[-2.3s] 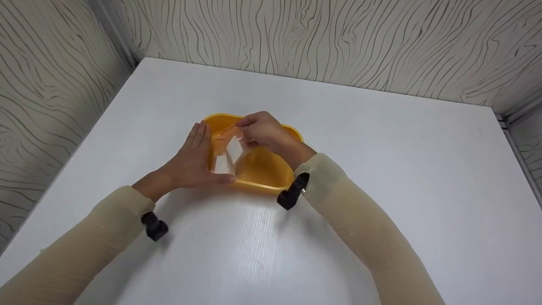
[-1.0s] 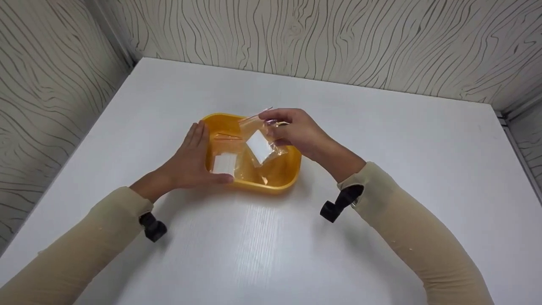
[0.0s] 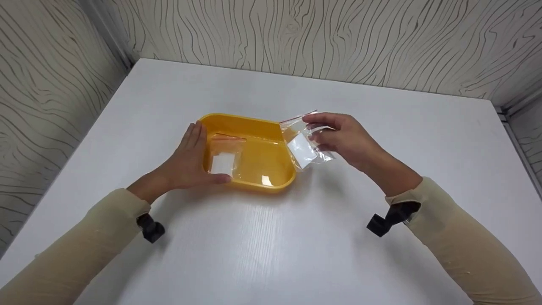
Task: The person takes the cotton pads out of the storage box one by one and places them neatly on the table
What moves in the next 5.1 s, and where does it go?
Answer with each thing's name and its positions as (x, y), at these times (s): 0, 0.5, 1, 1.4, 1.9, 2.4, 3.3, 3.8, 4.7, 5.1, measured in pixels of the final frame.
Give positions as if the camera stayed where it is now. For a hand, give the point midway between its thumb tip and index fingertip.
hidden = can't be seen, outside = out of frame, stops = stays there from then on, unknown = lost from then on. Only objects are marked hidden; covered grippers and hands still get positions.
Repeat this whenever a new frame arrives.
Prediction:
cotton pad in clear zip bag: (306, 143) (323, 144) (341, 147) (358, 149) (374, 153) (390, 157) (425, 163) (437, 168) (453, 179) (451, 180)
right hand: (314, 137) (332, 139) (350, 144) (367, 145) (386, 150) (402, 153) (442, 161) (454, 165) (468, 174) (461, 177)

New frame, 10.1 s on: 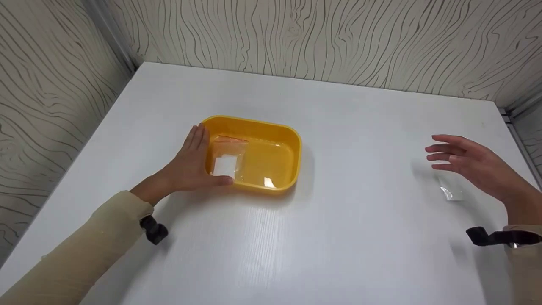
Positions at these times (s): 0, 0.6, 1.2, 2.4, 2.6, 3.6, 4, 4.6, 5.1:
right hand: (447, 157) (435, 152) (422, 144) (398, 134) (392, 132) (357, 131) (344, 132) (330, 134) (315, 137)

